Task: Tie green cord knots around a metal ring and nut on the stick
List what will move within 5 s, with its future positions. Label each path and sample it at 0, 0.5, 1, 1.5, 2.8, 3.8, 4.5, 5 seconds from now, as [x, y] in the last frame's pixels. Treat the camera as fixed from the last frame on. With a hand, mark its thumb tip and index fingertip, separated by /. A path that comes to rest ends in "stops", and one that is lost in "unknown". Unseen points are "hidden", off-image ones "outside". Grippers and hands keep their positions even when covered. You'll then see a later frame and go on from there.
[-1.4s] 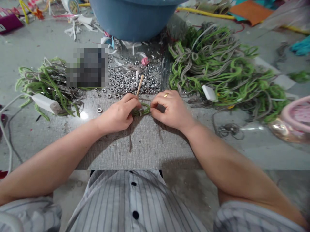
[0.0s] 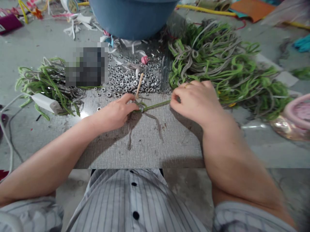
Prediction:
left hand: [121, 113]/[136, 109] [122, 113]/[137, 109] [125, 113]/[138, 112] [126, 113]/[135, 112] [137, 115]/[140, 109] stops
right hand: [166, 98]/[176, 105] [160, 100]/[151, 103] [147, 112]/[139, 114] [148, 111]/[144, 112] [148, 132]/[148, 134] [143, 109]/[141, 111] [142, 113]/[142, 116] [143, 110]/[140, 112]

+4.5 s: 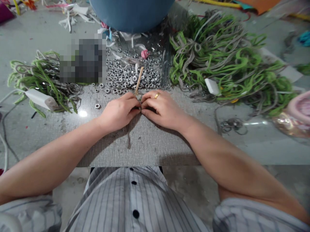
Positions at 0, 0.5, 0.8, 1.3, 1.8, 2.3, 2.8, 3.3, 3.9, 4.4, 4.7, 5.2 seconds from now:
left hand: [137, 109]/[137, 110] [137, 109]/[137, 110] [136, 109]/[138, 109] [136, 110]/[139, 108] [138, 112]/[141, 109] [132, 98]/[138, 101] [132, 107]/[145, 105] [140, 104]/[145, 101] [137, 103]/[142, 98] [140, 106]/[143, 96] [141, 104]/[140, 105] [134, 105]/[137, 108]
right hand: [141, 110]/[141, 113] [142, 106]/[140, 109] [142, 108]/[140, 103] [144, 129]/[139, 90] [147, 134]/[140, 92] [138, 122]/[132, 118] [138, 114]/[136, 117] [143, 103]/[142, 97] [148, 96]/[146, 95] [143, 102]/[143, 82] [143, 102]/[143, 84] [137, 114]/[139, 111]

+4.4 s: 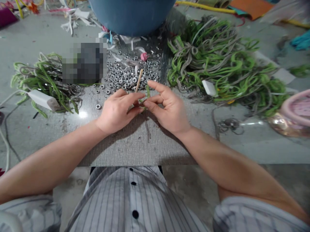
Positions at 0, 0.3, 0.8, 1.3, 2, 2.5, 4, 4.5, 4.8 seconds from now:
left hand: [140, 106]/[143, 97] [141, 105]/[140, 106] [134, 106]/[137, 108] [135, 114]/[136, 113] [134, 111]/[137, 112] [134, 110]/[136, 113] [134, 109]/[135, 113] [134, 109]/[137, 111] [127, 107]/[136, 107]
right hand: [143, 102]/[143, 83] [143, 103]/[142, 86] [137, 115]/[139, 112] [139, 113]/[140, 111] [139, 117]/[139, 117] [139, 117]/[140, 117] [139, 118]/[139, 118] [141, 120]/[140, 123] [143, 139]/[157, 147]

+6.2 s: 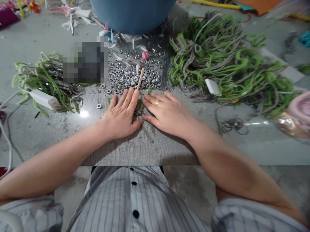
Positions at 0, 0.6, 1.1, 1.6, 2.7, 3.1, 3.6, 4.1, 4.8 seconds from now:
left hand: [140, 120]/[136, 92] [140, 116]/[133, 91] [138, 117]/[126, 90] [135, 106]/[134, 90] [128, 106]/[125, 104] [135, 109]/[128, 106] [129, 115]/[127, 115] [130, 106]/[126, 105] [134, 111]/[127, 107]
right hand: [144, 114]/[141, 101] [142, 115]/[143, 98] [145, 116]/[155, 92] [150, 102]/[149, 99] [148, 102]/[146, 105] [144, 110]/[146, 106] [149, 118]/[152, 121] [144, 108]/[144, 108] [143, 112]/[146, 110]

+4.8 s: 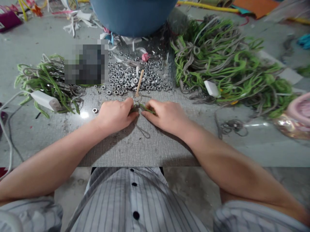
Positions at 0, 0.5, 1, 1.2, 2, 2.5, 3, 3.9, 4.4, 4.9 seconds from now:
left hand: [134, 112]/[127, 108] [128, 115]/[126, 116] [127, 118]/[125, 123] [129, 112]/[126, 118] [130, 109]/[128, 110] [124, 110]/[127, 109] [124, 104]/[128, 102] [127, 113]/[124, 118] [127, 118]/[123, 125] [129, 114]/[123, 122]
right hand: [143, 113]/[146, 111] [150, 119]/[154, 121] [149, 118]/[153, 120] [148, 116]/[151, 119] [147, 115]/[151, 117] [147, 115]/[152, 117] [147, 116]/[152, 117] [149, 117]/[154, 119] [147, 117]/[151, 118] [145, 110]/[146, 110]

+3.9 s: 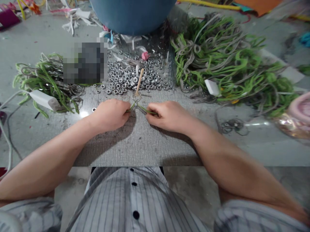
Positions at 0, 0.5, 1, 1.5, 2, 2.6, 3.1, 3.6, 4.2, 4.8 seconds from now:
left hand: [127, 113]/[124, 118] [127, 117]/[122, 124] [129, 114]/[122, 121] [127, 115]/[121, 122] [131, 112]/[124, 117] [124, 118]/[121, 125] [127, 107]/[124, 108] [123, 109]/[125, 113] [122, 111]/[123, 116] [120, 109]/[120, 113]
right hand: [148, 117]/[154, 118] [147, 116]/[150, 117] [145, 110]/[146, 109] [145, 117]/[149, 121] [146, 119]/[147, 121] [146, 116]/[147, 117] [146, 117]/[147, 118] [146, 117]/[146, 116] [149, 113]/[140, 110] [155, 111]/[147, 112]

